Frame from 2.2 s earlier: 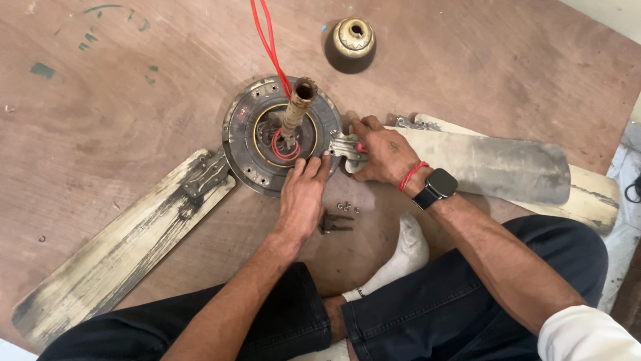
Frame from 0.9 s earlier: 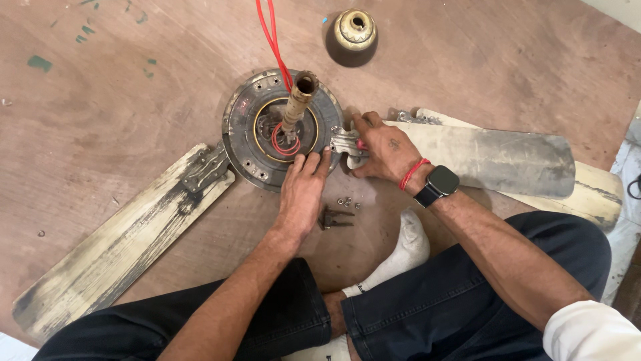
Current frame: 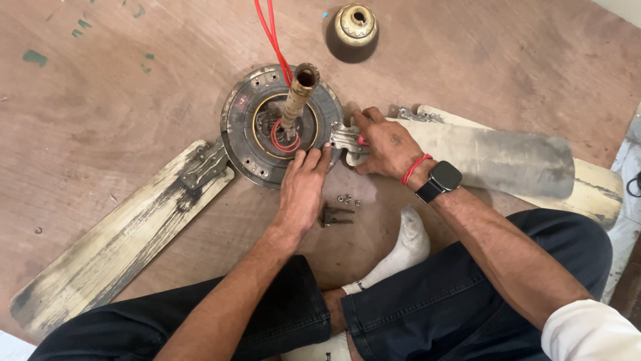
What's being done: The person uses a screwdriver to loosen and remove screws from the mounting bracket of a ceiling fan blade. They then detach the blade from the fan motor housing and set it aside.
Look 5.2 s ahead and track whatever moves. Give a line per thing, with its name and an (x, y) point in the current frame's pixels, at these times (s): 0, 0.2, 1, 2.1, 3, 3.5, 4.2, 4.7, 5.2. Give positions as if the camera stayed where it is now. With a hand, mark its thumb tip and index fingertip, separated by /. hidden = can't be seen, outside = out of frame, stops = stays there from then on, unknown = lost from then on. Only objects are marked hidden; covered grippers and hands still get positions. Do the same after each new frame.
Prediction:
red-handled screwdriver: (362, 140) (362, 139) (361, 139) (386, 191) (362, 131) (357, 136) (355, 138) (353, 144) (353, 144)
right hand: (360, 171)/(353, 110) (358, 170)/(353, 106) (355, 169)/(355, 110) (359, 206)/(361, 193) (348, 146)/(349, 134) (348, 147)/(344, 135) (345, 148)/(341, 134) (343, 148)/(336, 135) (340, 148)/(336, 137)

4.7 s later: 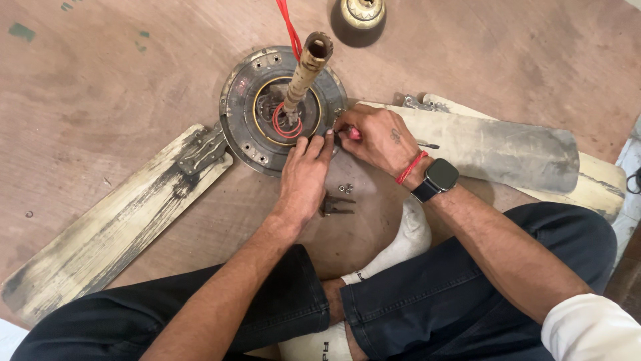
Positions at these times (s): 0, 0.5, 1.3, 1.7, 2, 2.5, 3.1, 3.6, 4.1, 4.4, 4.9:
red-handled screwdriver: (356, 133) (356, 133) (356, 131) (358, 127) (382, 98) (391, 103) (367, 106) (364, 106) (362, 107) (359, 108) (353, 112)
right hand: (346, 137)/(338, 124) (343, 137)/(338, 126) (343, 136)/(341, 126) (341, 138)/(349, 127) (367, 102)/(362, 94) (401, 70)/(393, 77) (365, 92)/(363, 94) (359, 92)/(359, 94) (356, 93)/(356, 95) (352, 97)/(353, 99) (331, 119)/(331, 112)

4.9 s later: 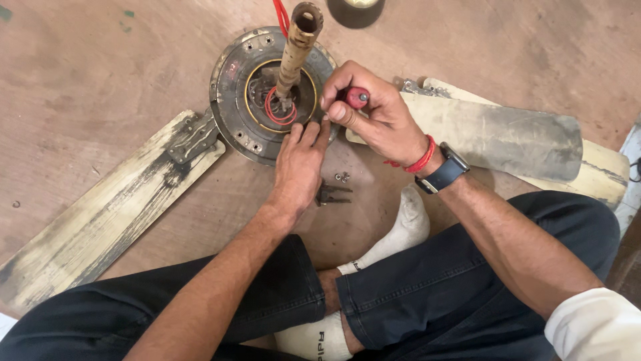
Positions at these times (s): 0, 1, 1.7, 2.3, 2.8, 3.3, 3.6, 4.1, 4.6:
right hand: (329, 108)/(329, 101) (349, 110)/(337, 73) (354, 106)/(345, 70) (356, 107)/(361, 82) (358, 102)/(363, 88) (361, 100)/(365, 89) (355, 105)/(370, 91) stops

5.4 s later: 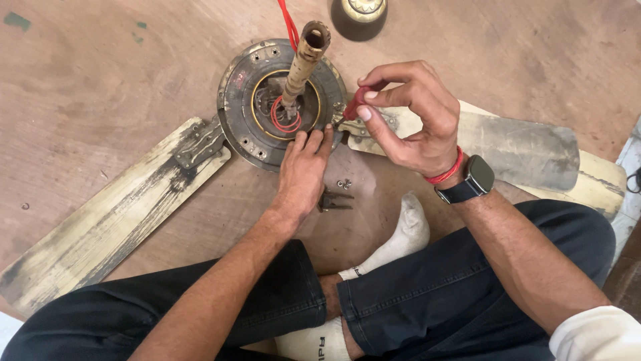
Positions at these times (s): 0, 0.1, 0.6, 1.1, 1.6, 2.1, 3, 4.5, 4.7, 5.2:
right hand: (364, 106)/(376, 101) (361, 107)/(375, 101) (360, 106)/(375, 100) (364, 103)/(372, 98) (363, 105)/(374, 99) (360, 107)/(375, 99) (365, 104)/(373, 100) (355, 109)/(363, 96) (362, 104)/(364, 96) (360, 105)/(368, 99)

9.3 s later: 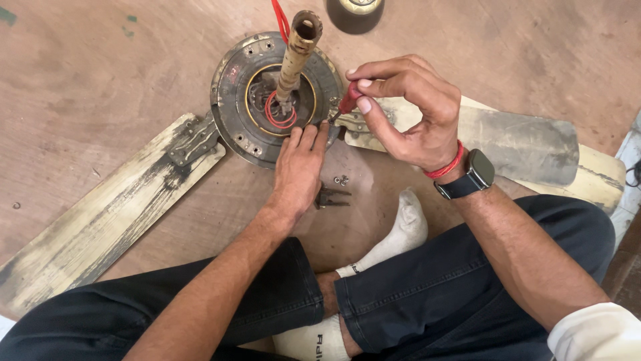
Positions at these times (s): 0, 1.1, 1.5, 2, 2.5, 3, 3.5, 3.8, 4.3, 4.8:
right hand: (359, 97)/(367, 91) (361, 93)/(368, 90) (351, 97)/(369, 87) (356, 95)/(377, 88) (354, 96)/(378, 91) (358, 92)/(383, 88) (358, 92)/(381, 88) (363, 92)/(383, 91) (358, 94)/(381, 90) (359, 91)/(369, 68)

